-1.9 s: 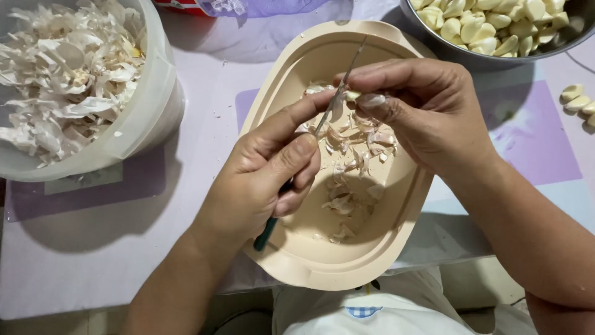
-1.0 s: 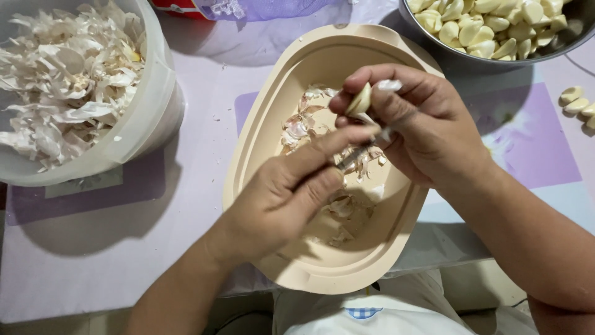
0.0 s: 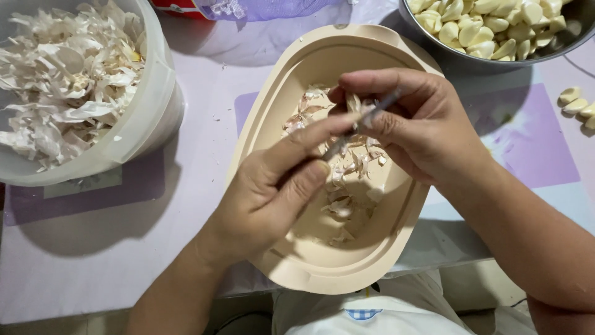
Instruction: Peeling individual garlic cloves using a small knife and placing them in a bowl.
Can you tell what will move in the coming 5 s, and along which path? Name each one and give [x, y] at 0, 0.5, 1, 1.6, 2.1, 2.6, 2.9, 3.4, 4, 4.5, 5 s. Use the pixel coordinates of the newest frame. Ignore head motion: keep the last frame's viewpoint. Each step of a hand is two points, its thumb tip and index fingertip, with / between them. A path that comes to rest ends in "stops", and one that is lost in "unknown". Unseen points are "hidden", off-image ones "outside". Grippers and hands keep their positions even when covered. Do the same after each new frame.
small knife with dark green handle: [330, 154] [391, 217] [329, 151] [338, 151] [348, 173] [311, 126] [290, 119] [298, 119] [332, 145] [339, 144] [327, 137]
garlic clove: [353, 105] [363, 88] [364, 81] [356, 106] [399, 52] hidden hidden hidden hidden hidden hidden
left hand: [329, 176]/[348, 120] [366, 240]/[414, 203] [329, 168]/[344, 127] [332, 170]/[358, 122] [342, 194]/[365, 146] [311, 140]/[321, 93] [293, 131]/[301, 85] [301, 133]/[308, 88] [333, 161]/[341, 108] [334, 162]/[346, 108] [326, 154]/[339, 106]
right hand: [367, 122]/[349, 80] [368, 108]/[358, 67] [383, 95]/[371, 55] [375, 117]/[349, 85] [427, 48]/[402, 40] [377, 75]/[380, 91] [337, 175]/[285, 185] [331, 176]/[317, 170] [355, 127]/[356, 98] [350, 130]/[360, 108] [343, 130]/[364, 113]

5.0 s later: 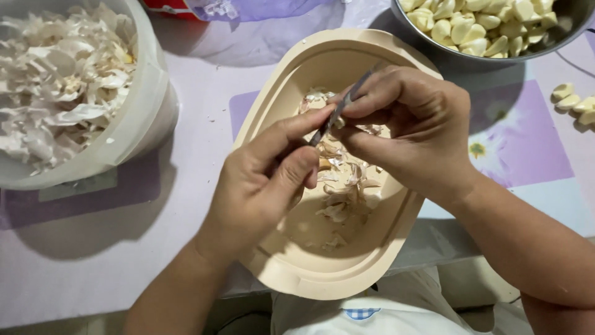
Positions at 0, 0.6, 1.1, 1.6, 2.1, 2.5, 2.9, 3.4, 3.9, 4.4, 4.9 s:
small knife with dark green handle: [316, 140] [296, 127] [316, 154] [312, 140] [321, 154] [319, 148] [315, 143] [320, 145] [278, 115] [312, 137] [322, 146]
garlic clove: [338, 121] [346, 109] [342, 119] [339, 118] [345, 115] [346, 119] [341, 119] [344, 113] [362, 92] [343, 92] [343, 94]
left hand: [314, 156]/[327, 109] [301, 149]/[302, 100] [321, 168]/[326, 111] [318, 158]/[327, 104] [326, 169]/[332, 108] [322, 162]/[331, 109] [318, 158]/[330, 104] [323, 160]/[331, 106] [282, 133]/[277, 74] [314, 157]/[318, 99] [322, 162]/[326, 108]
right hand: [333, 132]/[353, 115] [351, 125]/[361, 91] [342, 128]/[346, 106] [337, 134]/[353, 107] [342, 132]/[369, 91] [343, 128]/[369, 75] [335, 121]/[341, 96] [343, 120]/[339, 95] [365, 100]/[368, 73] [359, 108]/[345, 61] [358, 114]/[337, 71]

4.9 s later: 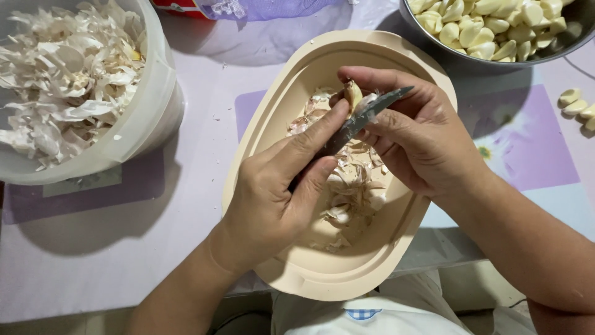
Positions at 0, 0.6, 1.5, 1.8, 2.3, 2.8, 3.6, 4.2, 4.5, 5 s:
small knife with dark green handle: [333, 147] [328, 149] [318, 142] [322, 140] [311, 132] [330, 152] [329, 151] [317, 139] [284, 115] [322, 156]
garlic clove: [353, 96] [349, 106] [351, 110] [354, 107] [358, 97] [355, 103] [352, 106] [349, 110] [348, 119] [354, 100]
left hand: [332, 162]/[338, 109] [330, 166]/[334, 98] [313, 157]/[331, 102] [320, 157]/[332, 99] [314, 148]/[321, 92] [335, 166]/[338, 104] [330, 166]/[335, 104] [320, 157]/[328, 101] [288, 130]/[290, 71] [323, 170]/[324, 90]
right hand: [369, 116]/[348, 72] [357, 128]/[349, 91] [364, 124]/[357, 90] [365, 117]/[356, 89] [369, 105]/[361, 77] [372, 113]/[357, 84] [368, 114]/[356, 88] [360, 118]/[354, 93] [358, 127]/[342, 96] [367, 111]/[354, 79]

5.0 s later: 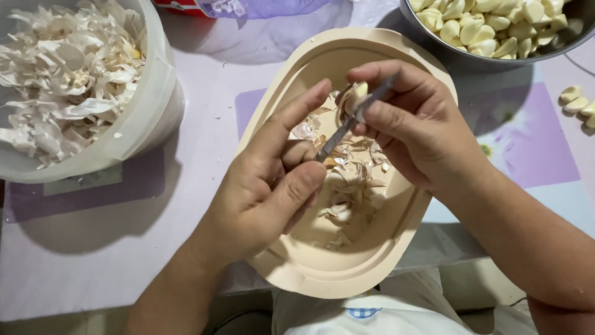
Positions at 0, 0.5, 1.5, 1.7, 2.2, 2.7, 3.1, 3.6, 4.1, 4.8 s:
small knife with dark green handle: [323, 154] [338, 154] [318, 141] [324, 148] [352, 177] [310, 128] [312, 129] [319, 138] [334, 152] [330, 149]
garlic clove: [354, 99] [357, 109] [345, 107] [335, 95] [355, 88] hidden hidden hidden hidden hidden
left hand: [323, 169]/[324, 88] [338, 169]/[344, 110] [321, 161]/[335, 103] [327, 167]/[344, 110] [348, 195]/[374, 135] [310, 137]/[316, 103] [312, 141]/[324, 96] [318, 157]/[323, 105] [337, 167]/[343, 109] [331, 166]/[345, 123]
right hand: [367, 109]/[355, 77] [365, 111]/[346, 89] [355, 117]/[333, 76] [362, 119]/[334, 88] [376, 99]/[350, 57] [502, 36]/[499, 37] [353, 167]/[328, 168] [362, 103]/[352, 99] [367, 106]/[348, 79] [366, 123]/[341, 92]

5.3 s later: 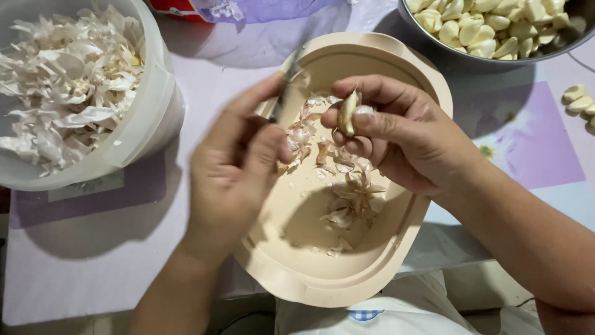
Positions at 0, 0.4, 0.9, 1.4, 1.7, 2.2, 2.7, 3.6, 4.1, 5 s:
small knife with dark green handle: [276, 114] [329, 156] [333, 155] [336, 154] [326, 154] [285, 124] [305, 151] [315, 157] [322, 159] [321, 164]
garlic clove: [349, 114] [352, 106] [353, 108] [351, 107] [352, 109] [346, 136] [340, 128] [358, 124] [351, 113] [353, 109]
left hand: [278, 134]/[273, 81] [332, 175]/[334, 123] [332, 170]/[338, 115] [333, 168]/[341, 122] [326, 172]/[336, 123] [291, 152]/[288, 96] [305, 167]/[310, 101] [315, 172]/[332, 120] [323, 176]/[339, 124] [325, 184]/[329, 112]
right hand: [359, 124]/[336, 90] [364, 111]/[342, 84] [361, 116]/[342, 93] [362, 118]/[344, 95] [361, 125]/[340, 101] [357, 152]/[336, 112] [348, 137]/[343, 114] [362, 138]/[352, 97] [361, 138]/[357, 89] [369, 129]/[359, 88]

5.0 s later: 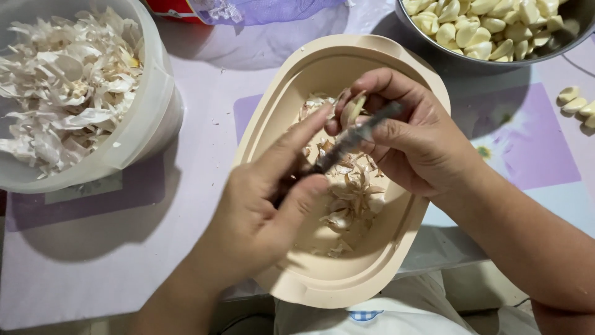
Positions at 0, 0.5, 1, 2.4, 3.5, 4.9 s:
small knife with dark green handle: [321, 166] [310, 143] [326, 166] [333, 167] [295, 135] [292, 137]
garlic clove: [352, 111] [349, 122] [354, 127] [357, 131] hidden hidden
left hand: [325, 185]/[329, 114] [311, 164]/[316, 107] [329, 184]/[334, 116] [336, 183]/[342, 118] [293, 147]/[303, 100] [300, 148]/[304, 105]
right hand: [368, 130]/[358, 90] [360, 129]/[353, 97] [354, 139]/[355, 114] [348, 130]/[359, 122] [453, 26]/[483, 19] [341, 114]/[316, 92]

